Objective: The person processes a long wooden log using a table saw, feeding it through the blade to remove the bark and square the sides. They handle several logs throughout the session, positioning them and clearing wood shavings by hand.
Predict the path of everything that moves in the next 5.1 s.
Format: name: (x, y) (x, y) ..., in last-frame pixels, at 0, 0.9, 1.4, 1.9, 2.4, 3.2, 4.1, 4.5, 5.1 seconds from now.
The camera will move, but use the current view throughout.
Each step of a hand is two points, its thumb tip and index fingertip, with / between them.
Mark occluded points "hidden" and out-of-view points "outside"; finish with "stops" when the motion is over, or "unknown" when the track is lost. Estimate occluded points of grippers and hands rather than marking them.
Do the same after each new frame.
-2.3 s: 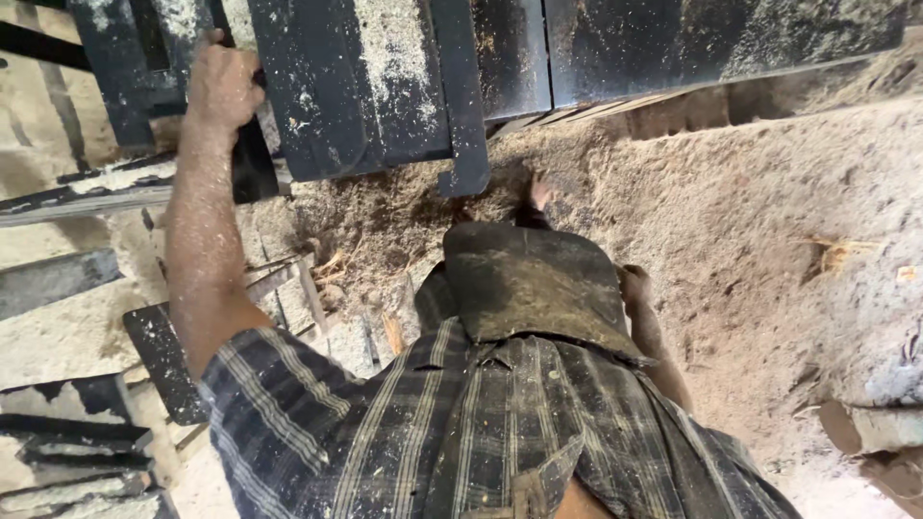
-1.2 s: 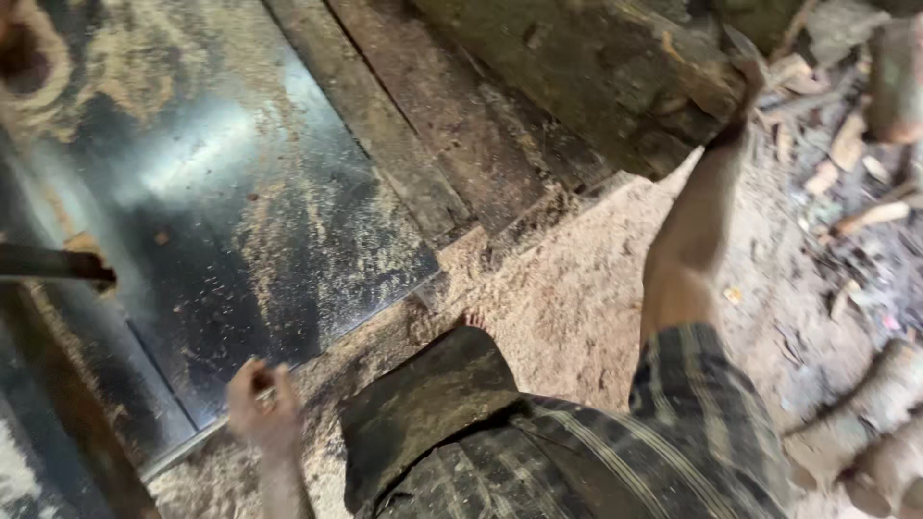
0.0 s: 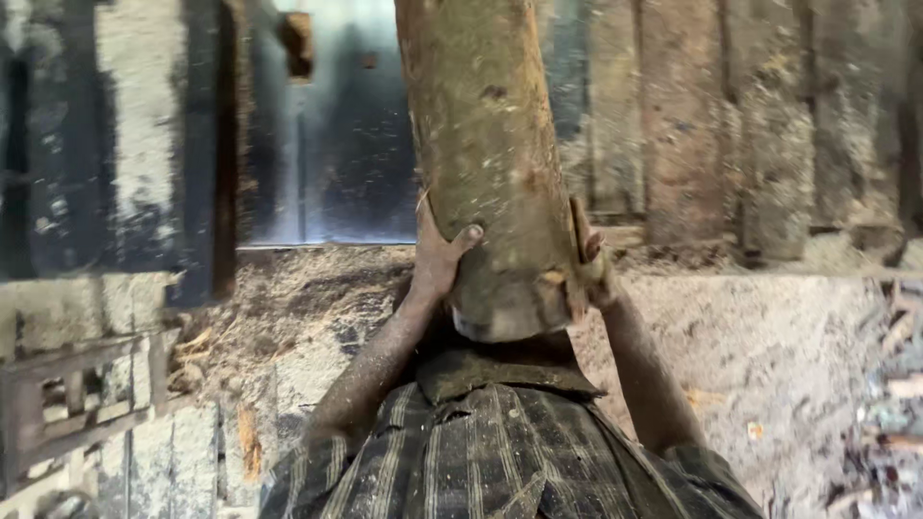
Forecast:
thick bark-covered log: (487, 166) (395, 180) (417, 271) (403, 272) (377, 265) (380, 248) (402, 228) (400, 196) (368, 133)
left hand: (490, 229)/(435, 178) (394, 263)/(353, 201) (372, 368)/(393, 350) (322, 378)/(352, 368) (320, 381)/(354, 382) (313, 365)/(345, 356) (332, 333)/(366, 337) (335, 304)/(369, 306) (320, 247)/(353, 248)
right hand: (573, 230)/(568, 205) (466, 239)/(450, 228) (509, 361)/(494, 357) (476, 372)/(458, 364) (415, 413)/(423, 380) (404, 412)/(432, 355) (440, 383)/(456, 365) (443, 344)/(442, 329) (414, 280)/(432, 231)

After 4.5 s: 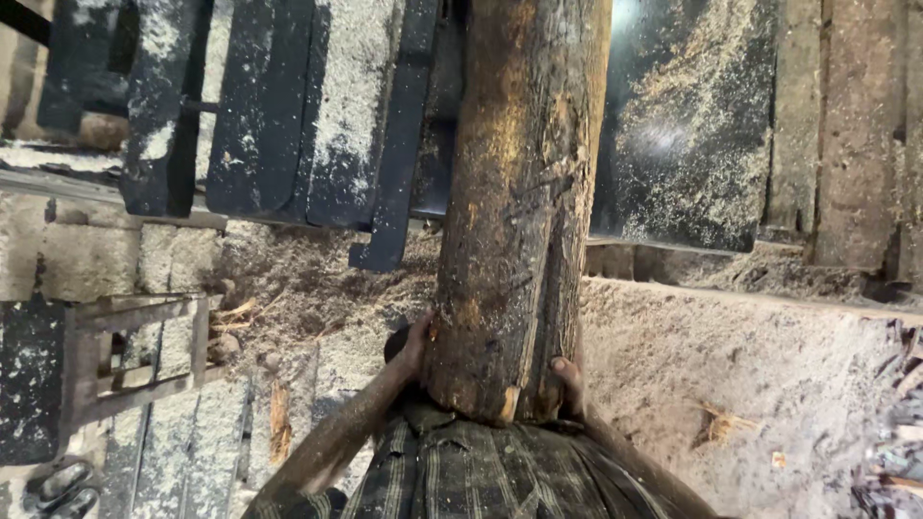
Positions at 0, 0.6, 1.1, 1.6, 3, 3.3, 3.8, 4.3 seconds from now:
thick bark-covered log: (519, 209) (529, 149) (547, 84) (556, 30) outside outside (778, 233) (778, 233)
left hand: (428, 309)/(453, 315) (444, 249)/(458, 254) (463, 182)/(479, 185) (457, 86)/(473, 96) (330, 24)/(316, 13) (338, 67)/(314, 43) (355, 128)/(334, 98) (436, 230)/(430, 207)
right hand: (556, 363)/(543, 347) (574, 294)/(577, 247) (600, 201)/(594, 154) (620, 107)/(616, 73) outside outside (641, 179)/(691, 158) (643, 118)/(667, 128)

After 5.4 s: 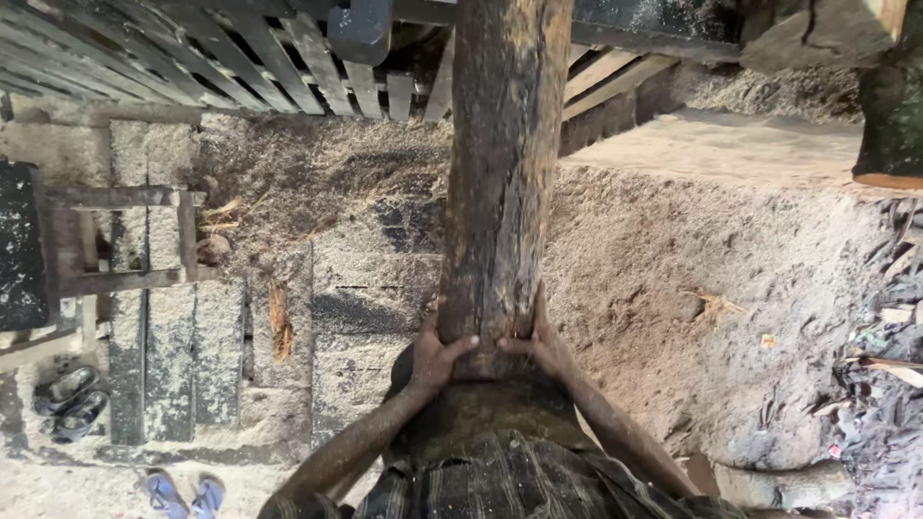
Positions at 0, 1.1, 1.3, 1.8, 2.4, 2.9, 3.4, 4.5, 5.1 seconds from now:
narrow dark bark slab: (502, 187) (522, 85) (521, 65) outside outside outside (571, 21) (445, 83) (491, 3)
left hand: (476, 339)/(452, 308) (490, 238)/(451, 193) (490, 190)/(460, 150) (505, 72)/(482, 34) (476, 37)/(452, 4) (472, 31)/(441, 2) (557, 150)/(507, 106) (410, 299)/(392, 254) (451, 182)/(437, 140)
right hand: (498, 344)/(548, 282) (504, 258)/(560, 197) (503, 213)/(560, 151) (527, 97)/(586, 34) outside outside (522, 71)/outside (430, 201)/(488, 129) (500, 172)/(516, 67)

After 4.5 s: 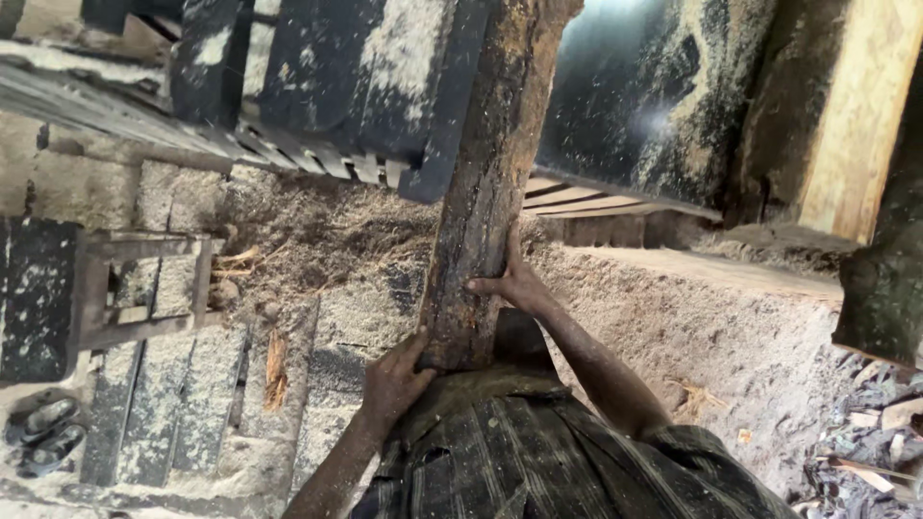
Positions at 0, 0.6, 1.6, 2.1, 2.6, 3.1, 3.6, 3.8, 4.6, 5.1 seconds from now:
thick bark-covered log: (829, 123) (829, 123) (829, 123) (829, 123) (829, 123) (811, 165) (811, 204) (737, 227) (544, 230) (514, 282)
narrow dark bark slab: (493, 180) (540, 115) (572, 40) hidden hidden hidden hidden hidden hidden hidden
left hand: (434, 371)/(422, 327) (486, 265)/(478, 227) (418, 58)/(427, 26) (339, 79)/(332, 63) (345, 77)/(331, 53) (789, 214)/(711, 152) (672, 286)/(664, 247) (609, 319)/(620, 294) (468, 280)/(471, 288) (440, 371)/(432, 361)
right hand: (468, 286)/(525, 221) (531, 259)/(556, 169) (565, 184)/(597, 160) (583, 368)/(589, 385) (724, 338)/(700, 334) (830, 234)/(797, 231) (790, 308)/(820, 291) (719, 355)/(730, 323) (581, 315)/(538, 307) (556, 436)/(548, 379)

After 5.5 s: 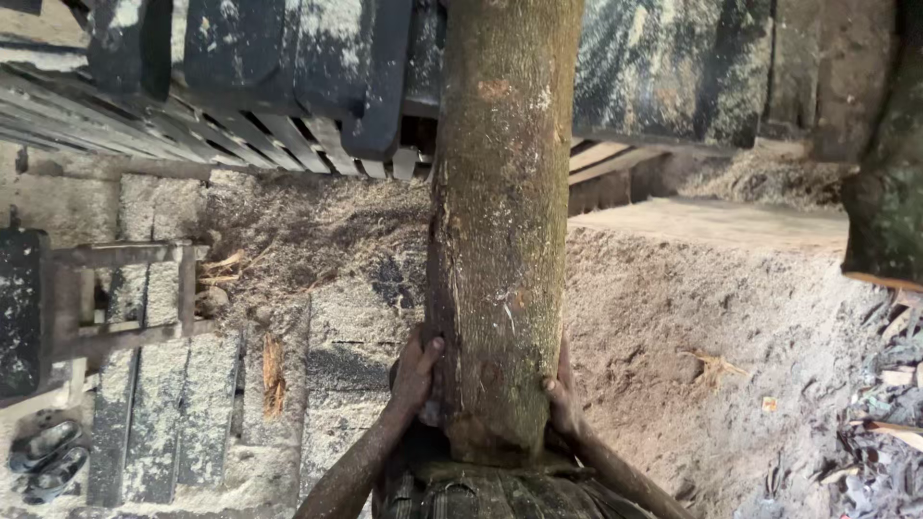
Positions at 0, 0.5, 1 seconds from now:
thick bark-covered log: (502, 223) (516, 181) (526, 157)
left hand: (439, 340)/(439, 330) (481, 394)/(433, 310) (489, 362)/(440, 283)
right hand: (549, 386)/(564, 334) (539, 400)/(575, 329) (536, 368)/(573, 315)

